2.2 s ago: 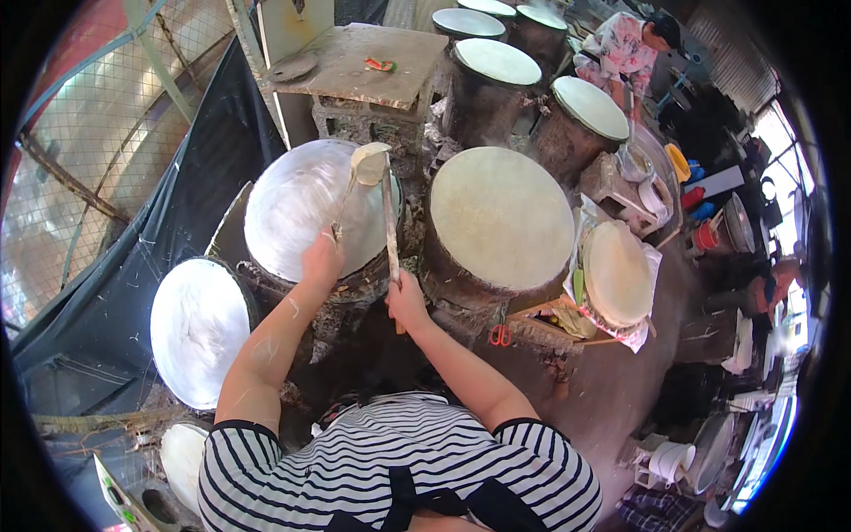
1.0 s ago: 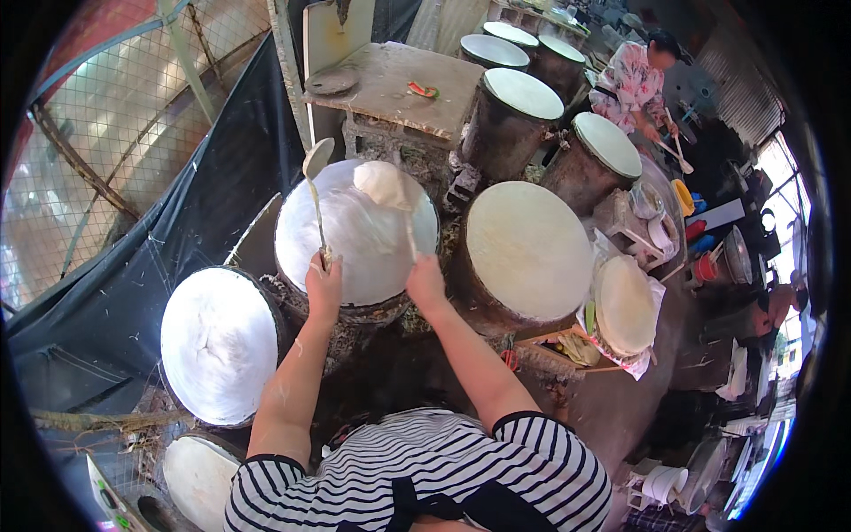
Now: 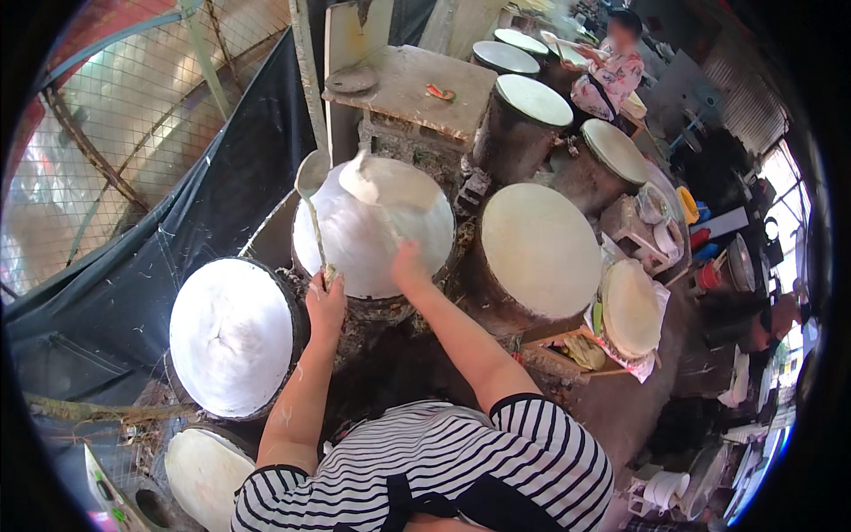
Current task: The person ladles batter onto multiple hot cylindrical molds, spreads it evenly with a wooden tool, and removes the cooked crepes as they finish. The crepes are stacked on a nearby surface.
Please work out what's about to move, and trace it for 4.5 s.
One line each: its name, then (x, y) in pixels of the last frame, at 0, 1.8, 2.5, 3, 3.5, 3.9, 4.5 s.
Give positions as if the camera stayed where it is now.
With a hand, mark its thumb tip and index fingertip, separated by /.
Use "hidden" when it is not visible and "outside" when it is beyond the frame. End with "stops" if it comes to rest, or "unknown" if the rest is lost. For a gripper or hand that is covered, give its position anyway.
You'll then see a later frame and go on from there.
metal ladle: (312, 209) (266, 255) (253, 291) (258, 299) (238, 302) (265, 282) (296, 280)
long wooden-handled spatula: (384, 213) (353, 196) (355, 226) (352, 256) (324, 292) (353, 304) (339, 306)
left hand: (340, 274)/(337, 273) (314, 308)/(312, 309) (311, 336)/(311, 337) (304, 349)/(304, 348) (279, 360)/(280, 359) (298, 343)/(297, 341) (326, 339)/(326, 343)
right hand: (398, 254)/(397, 246) (411, 210)/(402, 208) (418, 204)/(407, 210) (381, 301)/(385, 304) (326, 332)/(321, 342) (353, 340)/(346, 353) (361, 340)/(361, 349)

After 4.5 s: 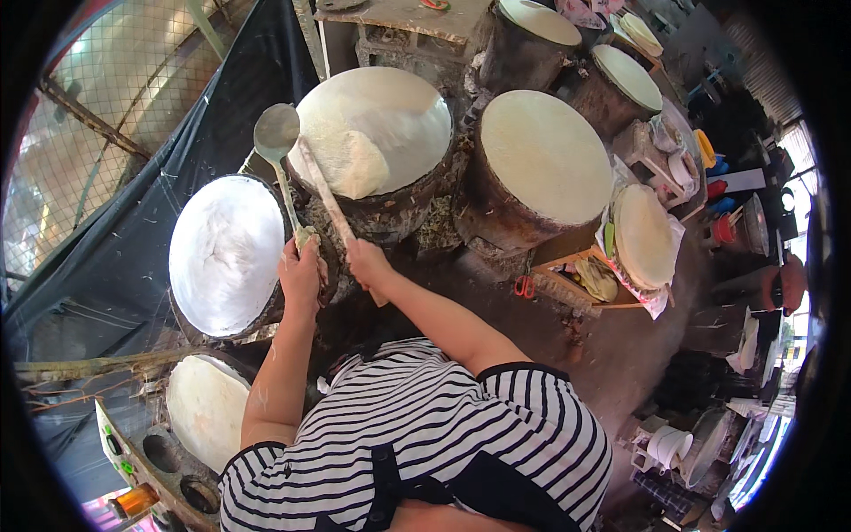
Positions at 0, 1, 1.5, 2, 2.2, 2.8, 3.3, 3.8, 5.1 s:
metal ladle: (282, 177) (316, 165) (298, 165) (275, 184) (291, 178) (322, 165) (319, 159) (308, 158) (293, 148)
long wooden-handled spatula: (332, 210) (420, 170) (421, 167) (417, 89) (436, 129) (402, 115) (421, 145) (373, 128) (416, 150)
left hand: (313, 236)/(314, 241) (350, 224)/(353, 233) (330, 219)/(332, 227) (308, 240)/(311, 248) (319, 232)/(322, 241) (344, 222)/(345, 232) (342, 216)/(343, 226) (335, 209)/(333, 208) (283, 213)/(291, 226)
right hand: (355, 244)/(356, 255) (435, 206)/(437, 209) (447, 196)/(453, 199) (441, 139)/(445, 128) (441, 167)/(445, 146) (443, 159)/(439, 142) (433, 183)/(433, 158) (412, 167)/(406, 149) (443, 169)/(435, 150)

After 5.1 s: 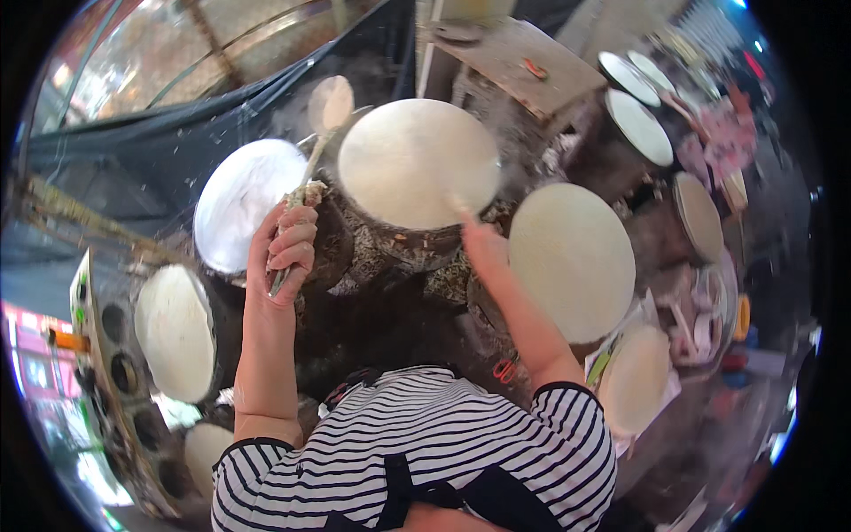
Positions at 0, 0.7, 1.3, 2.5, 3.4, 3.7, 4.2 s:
metal ladle: (316, 153) outside outside outside outside outside outside
long wooden-handled spatula: (455, 199) outside outside outside outside outside outside
cooked round crepe: (174, 332) (174, 332) (174, 332) (174, 332) (175, 342) (155, 384) (434, 440)
left hand: (286, 201)/(284, 216) outside outside outside outside outside outside
right hand: (471, 229)/(472, 208) outside (331, 282)/(330, 283) (273, 301)/(264, 296) (134, 301)/(135, 293) (118, 348)/(119, 334) (474, 406)/(476, 391)

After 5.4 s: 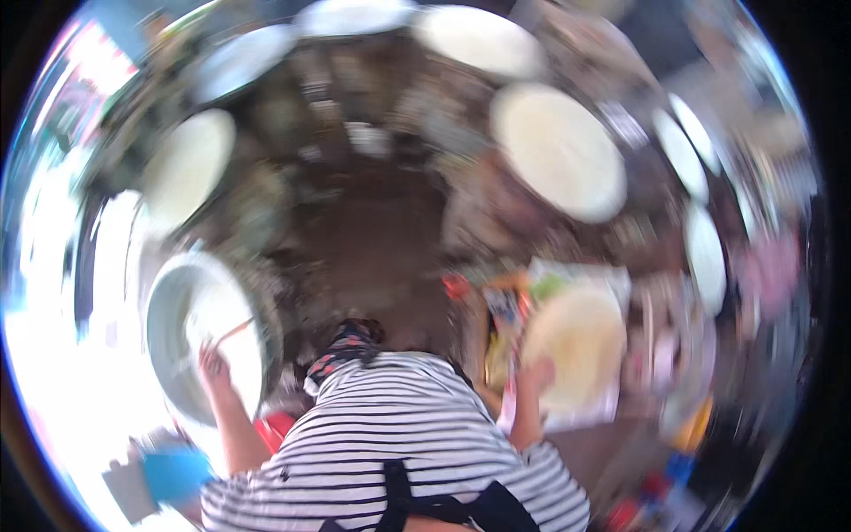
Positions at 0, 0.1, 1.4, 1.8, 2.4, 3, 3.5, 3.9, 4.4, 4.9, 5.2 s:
metal ladle: (202, 339) (202, 356) (225, 332) (147, 340) (167, 322) outside (357, 1) (343, 1) outside outside outside
long wooden-handled spatula: (217, 342) (222, 357) (219, 298) (137, 278) (141, 208) (381, 28) (382, 25) (378, 19) (362, 12) (369, 8) (343, 14)
cooked round crepe: (576, 346) (596, 331) stops
left hand: (203, 363)/(203, 356) (204, 364)/(207, 359) (238, 326)/(243, 326) (164, 347)/(168, 342) (181, 341)/(186, 331) (281, 11)/(282, 15) (352, 19)/(347, 21) (331, 26)/(329, 19) (324, 21)/(320, 14) (314, 21)/(312, 24) (305, 21)/(304, 24)
right hand: (528, 359)/(542, 351) (521, 353)/(536, 342) (228, 271)/(232, 271) (152, 232)/(154, 237) (201, 193)/(194, 189) (378, 54)/(376, 56) (380, 45)/(379, 45) (374, 42)/(377, 38) (362, 34)/(363, 33) (369, 30)/(370, 29) (353, 34)/(354, 31)

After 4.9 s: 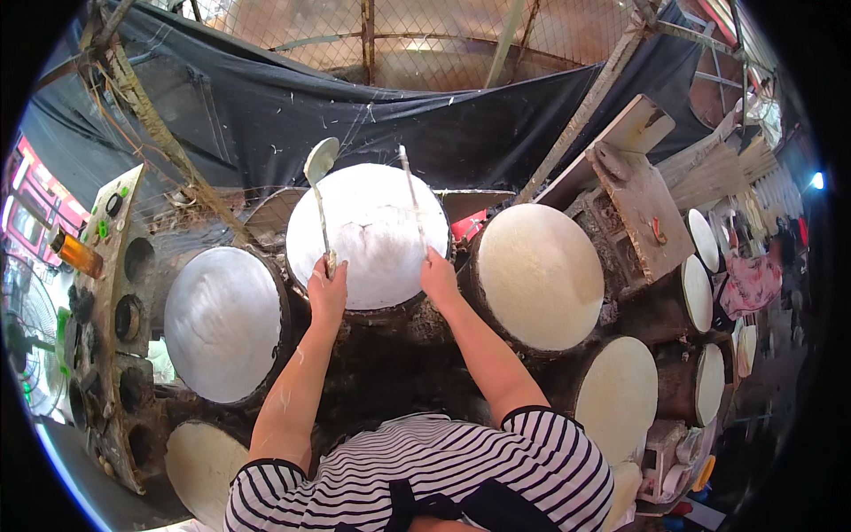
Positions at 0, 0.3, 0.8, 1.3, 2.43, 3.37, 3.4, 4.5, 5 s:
metal ladle: (319, 199) (306, 210) (289, 229) (284, 249) (251, 287) (243, 333) (239, 338) (269, 340) (305, 325)
long wooden-handled spatula: (416, 213) (376, 220) (389, 204) (379, 201) (368, 232) (320, 281) (307, 284) (367, 310) (410, 299)
left hand: (345, 265)/(338, 260) (334, 273)/(331, 272) (323, 288)/(322, 288) (325, 302)/(323, 301) (301, 333)/(301, 334) (288, 382)/(289, 379) (285, 385)/(286, 381) (310, 391)/(312, 390) (341, 379)/(345, 383)
right hand: (423, 264)/(421, 252) (399, 266)/(397, 254) (404, 246)/(402, 237) (404, 242)/(397, 229) (416, 230)/(404, 231) (349, 318)/(348, 327) (329, 320)/(327, 330) (373, 334)/(370, 353) (415, 324)/(413, 345)

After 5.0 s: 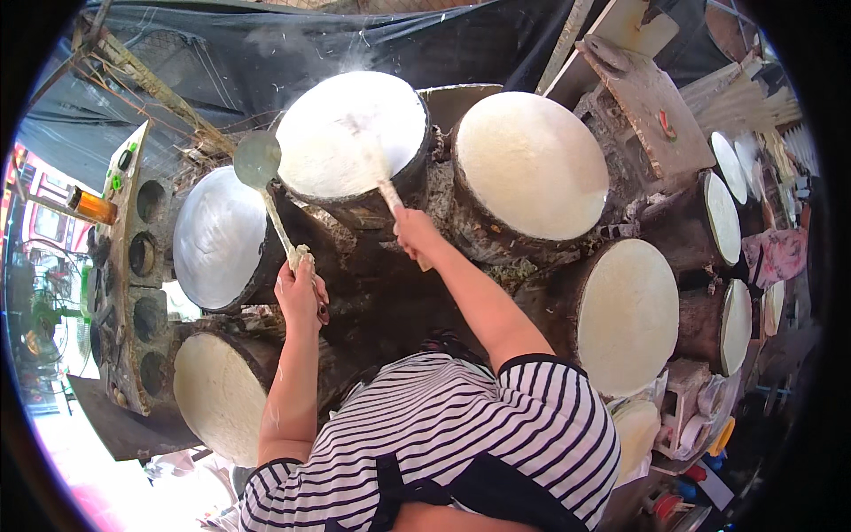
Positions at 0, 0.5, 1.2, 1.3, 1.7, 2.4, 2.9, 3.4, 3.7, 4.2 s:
metal ladle: (270, 205) (275, 195) (254, 191) (250, 195) (280, 175) (294, 170) (281, 167) (320, 137) (313, 145) (260, 123)
long wooden-handled spatula: (387, 186) (402, 172) (406, 97) (390, 103) (406, 125) (388, 142) (374, 125) (389, 192) (336, 180) (377, 162)
left hand: (306, 258)/(311, 263) (310, 247)/(315, 252) (282, 240)/(288, 248) (281, 241)/(287, 247) (303, 225)/(307, 233) (316, 223)/(318, 231) (307, 214)/(311, 223) (321, 179)/(314, 170) (320, 188)/(322, 192) (245, 140)/(246, 148)
right hand: (394, 211)/(394, 234) (413, 196)/(417, 215) (427, 141)/(429, 136) (425, 149)/(429, 136) (424, 168)/(431, 152) (402, 182)/(406, 162) (400, 161)/(396, 143) (377, 239)/(391, 221) (329, 217)/(341, 201) (409, 198)/(405, 179)

